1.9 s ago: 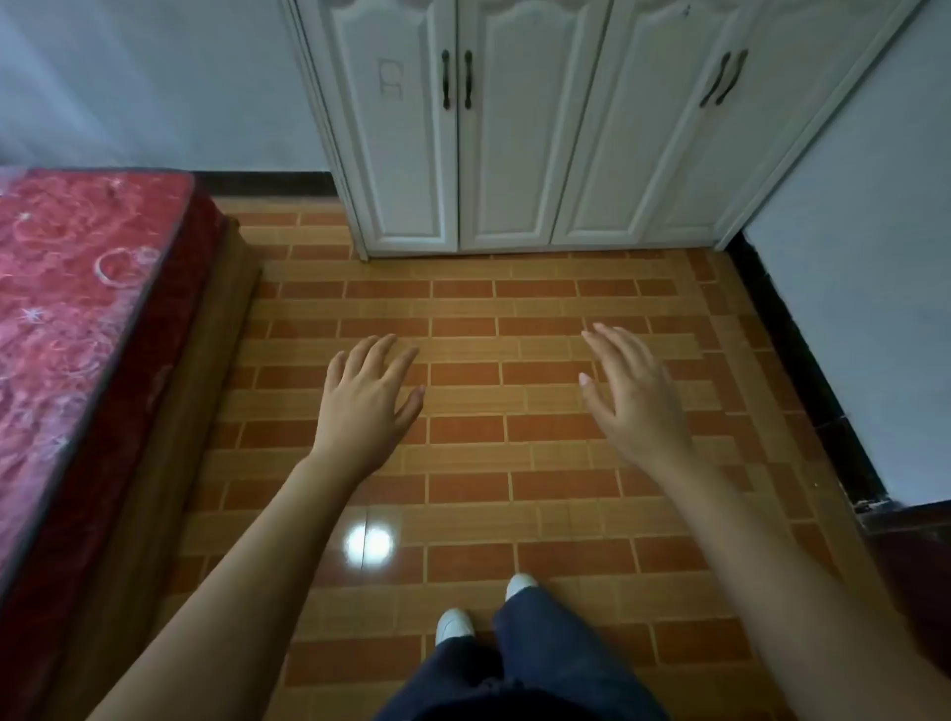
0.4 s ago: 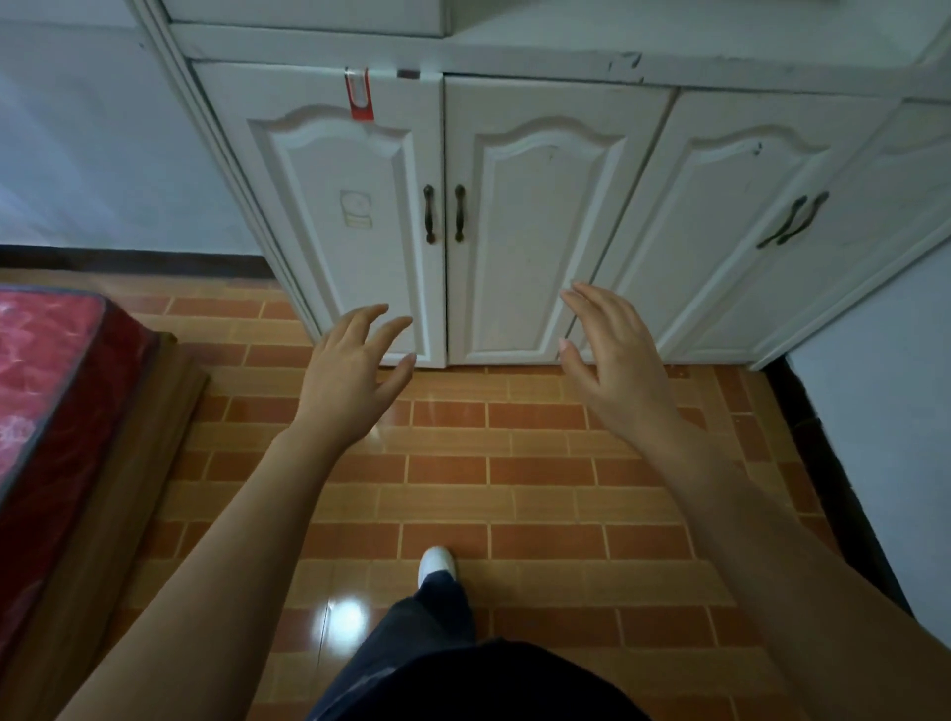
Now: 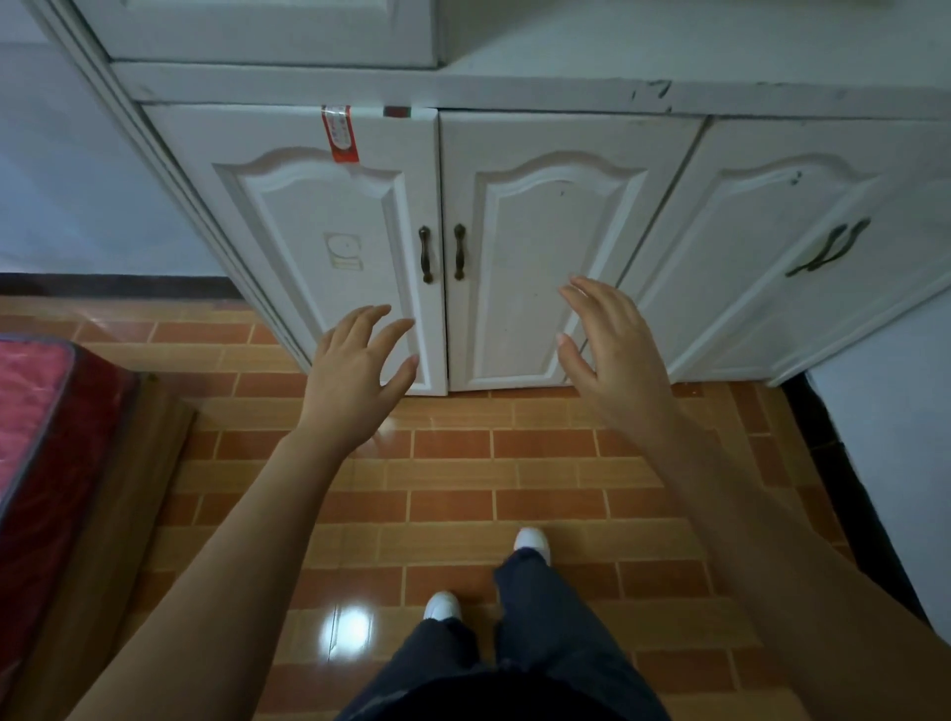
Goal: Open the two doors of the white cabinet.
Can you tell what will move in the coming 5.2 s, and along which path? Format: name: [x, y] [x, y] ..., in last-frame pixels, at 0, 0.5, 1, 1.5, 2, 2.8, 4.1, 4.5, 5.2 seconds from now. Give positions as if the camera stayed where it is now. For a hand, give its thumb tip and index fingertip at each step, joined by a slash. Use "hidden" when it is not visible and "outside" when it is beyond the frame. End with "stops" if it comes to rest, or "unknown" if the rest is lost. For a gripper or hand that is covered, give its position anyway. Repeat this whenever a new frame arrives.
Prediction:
left hand: [414, 356]/[406, 320] [459, 236]/[439, 221] [460, 213]/[438, 204] [433, 226]/[423, 204] [427, 258]/[420, 235] [425, 304]/[416, 283] [441, 307]/[413, 278] [452, 310]/[412, 279] [435, 328]/[411, 283]
right hand: [560, 329]/[560, 290] [560, 200]/[551, 177] [548, 171]/[534, 153] [515, 178]/[509, 164] [495, 221]/[493, 204] [486, 295]/[486, 273] [464, 265]/[459, 259] [469, 285]/[465, 280] [476, 303]/[470, 294]

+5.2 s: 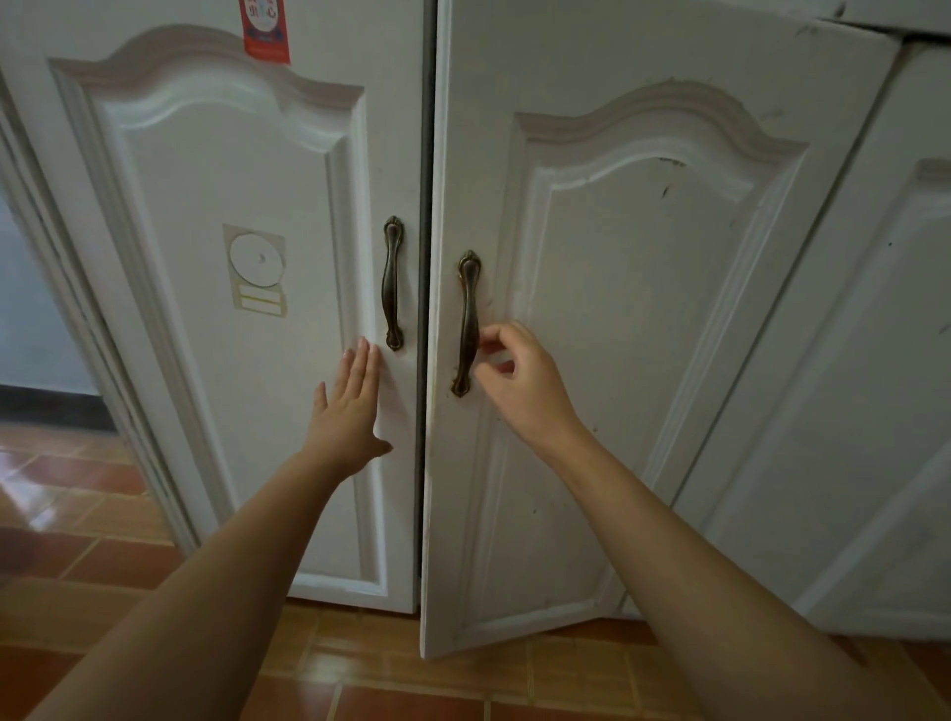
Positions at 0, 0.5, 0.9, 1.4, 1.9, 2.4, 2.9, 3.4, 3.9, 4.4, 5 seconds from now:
plain white cabinet door: [609, 334] [618, 341] [638, 348] [679, 380] [738, 413] [837, 479] outside outside outside [750, 448] [750, 448]
left hand: [396, 445]/[363, 345] [396, 500]/[414, 430] [442, 553]/[451, 517] [500, 621]/[499, 595] [611, 714]/[598, 689] outside/[742, 634] outside/[922, 662] outside [732, 621]/[770, 542] [506, 504]/[515, 442] [366, 413]/[353, 369]
right hand: [474, 364]/[465, 345] [490, 387]/[475, 363] [516, 418]/[504, 397] [556, 480]/[581, 455] [697, 602]/[734, 523] [899, 706]/outside outside outside outside [685, 517]/[686, 459] [504, 446]/[504, 394]

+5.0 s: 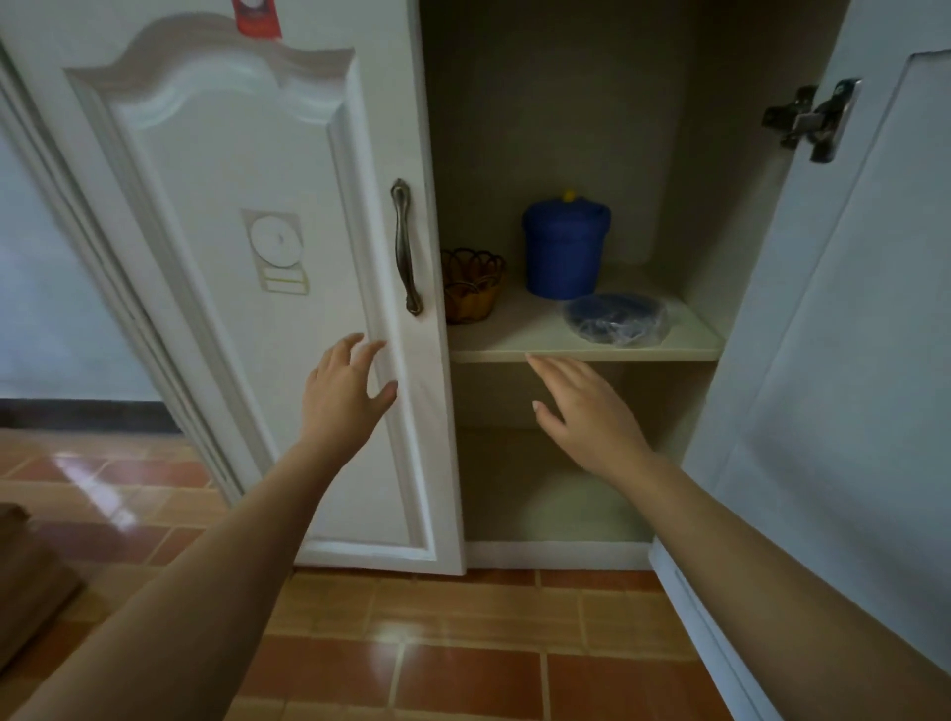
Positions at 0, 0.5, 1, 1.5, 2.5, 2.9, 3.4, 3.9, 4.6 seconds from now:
white cabinet door with stickers: [275, 282] [275, 282] [278, 276] [265, 286] [215, 290] [174, 348] [77, 388] outside outside
left hand: [395, 377]/[378, 337] [405, 269]/[385, 247] [419, 256]/[402, 261] [399, 279]/[382, 281] [309, 323]/[292, 319] [185, 370]/[168, 354] [115, 423]/outside outside outside
right hand: [531, 394]/[526, 344] [481, 389]/[485, 332] [489, 396]/[490, 338] [493, 404]/[492, 336] [416, 498]/[410, 429] [346, 584]/[322, 523] [278, 637]/[234, 582] [235, 615]/[206, 560] [159, 590]/[120, 542]

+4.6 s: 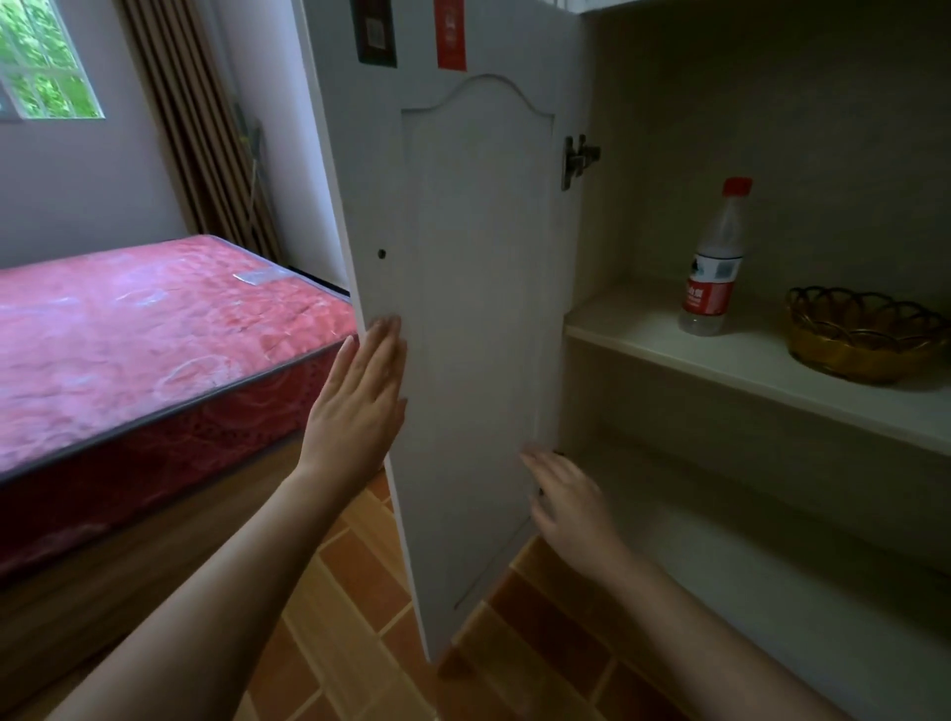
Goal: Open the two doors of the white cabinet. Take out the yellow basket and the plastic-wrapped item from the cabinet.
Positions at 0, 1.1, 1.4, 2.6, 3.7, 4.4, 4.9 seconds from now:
white cabinet door with stickers: [468, 320] [705, 385] stops
yellow woven basket: [862, 336] [862, 336] [862, 336] [864, 328] [926, 344] [944, 341] [936, 347]
left hand: [396, 389]/[396, 334] [786, 455]/[775, 434] [875, 462]/[862, 450] [875, 356]/[842, 343] [924, 384]/[910, 355] [939, 383]/[925, 356] [931, 391]/[915, 364]
right hand: [531, 489]/[517, 442] outside outside outside outside outside outside

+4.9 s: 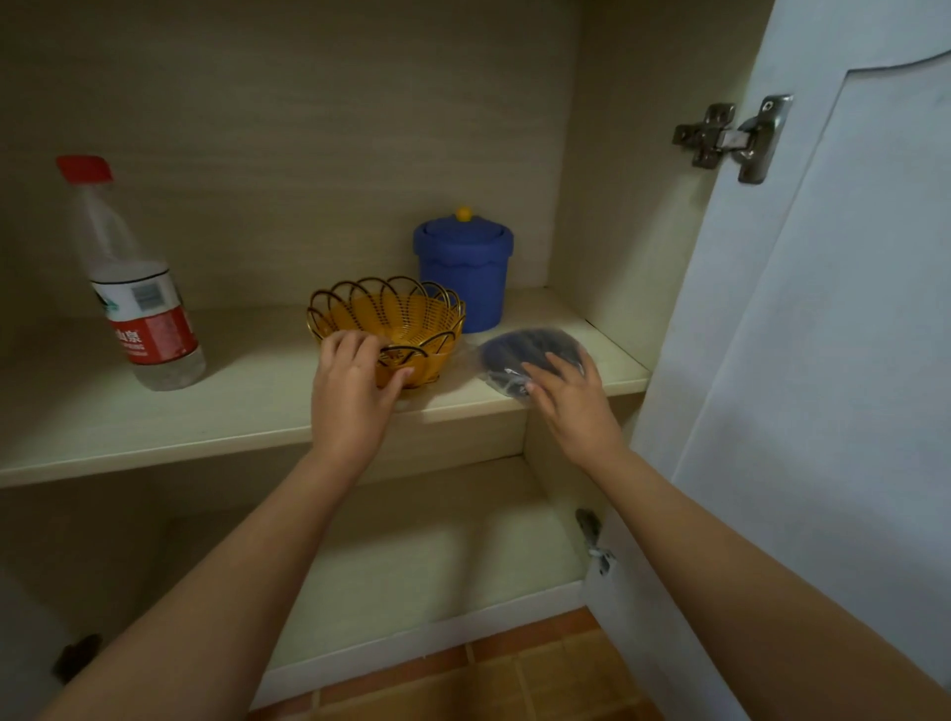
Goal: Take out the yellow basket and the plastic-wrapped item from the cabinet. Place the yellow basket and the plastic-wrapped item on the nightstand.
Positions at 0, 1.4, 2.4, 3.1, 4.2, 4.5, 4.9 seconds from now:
plastic-wrapped gray disc: [528, 361] [537, 371] outside hidden hidden hidden hidden
left hand: [404, 372]/[382, 351] [404, 378]/[379, 361] [469, 194]/[341, 101] unknown
right hand: [528, 377]/[527, 364] [558, 397]/[545, 376] outside unknown

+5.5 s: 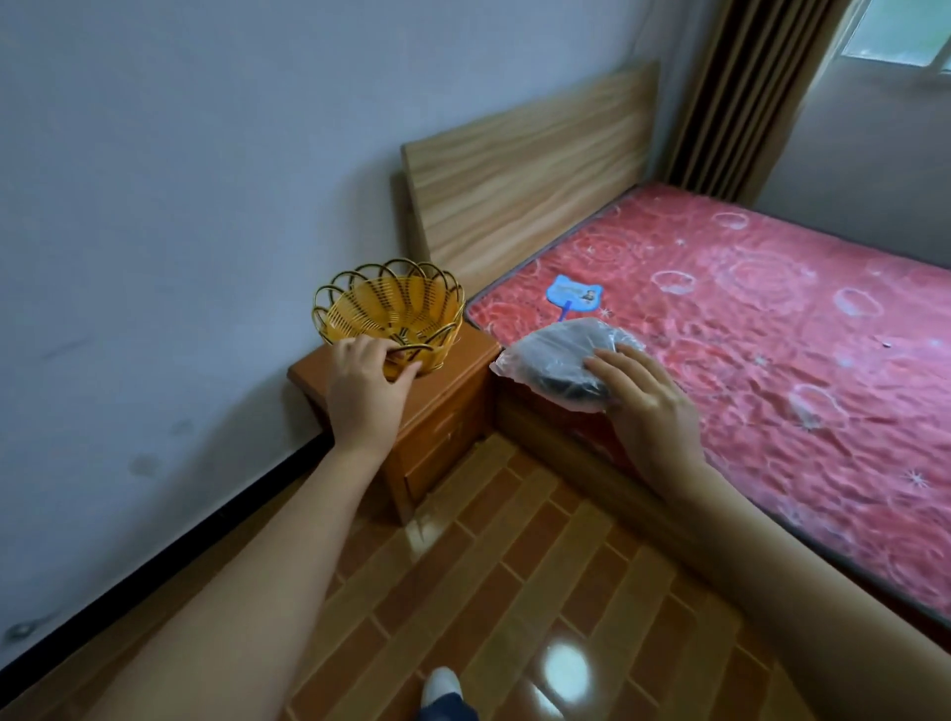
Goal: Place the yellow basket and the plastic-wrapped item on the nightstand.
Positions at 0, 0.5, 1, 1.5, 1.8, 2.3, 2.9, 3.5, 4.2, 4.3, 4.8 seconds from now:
yellow woven basket: [389, 317] [370, 244] [364, 231] [347, 263] [349, 285] [356, 308] [355, 318] [354, 322] stops
plastic-wrapped gray disc: [569, 364] [504, 263] [464, 235] [426, 265] [418, 275] [415, 297] [412, 308] [411, 312] stops
left hand: [416, 365]/[394, 353] [393, 280]/[375, 274] [389, 255]/[376, 253] [374, 283]/[365, 282] [376, 302]/[368, 301] [383, 321]/[376, 322] [381, 330]/[374, 332] [381, 337]/[372, 336] [380, 344]/[374, 341] stops
right hand: [605, 369]/[593, 359] [530, 268]/[521, 260] [487, 233]/[474, 229] [450, 269]/[435, 259] [435, 273]/[424, 275] [428, 294]/[418, 296] [427, 313]/[415, 309] [426, 322]/[407, 306] [433, 326]/[411, 316] [430, 324]/[409, 313] [418, 321]/[406, 312]

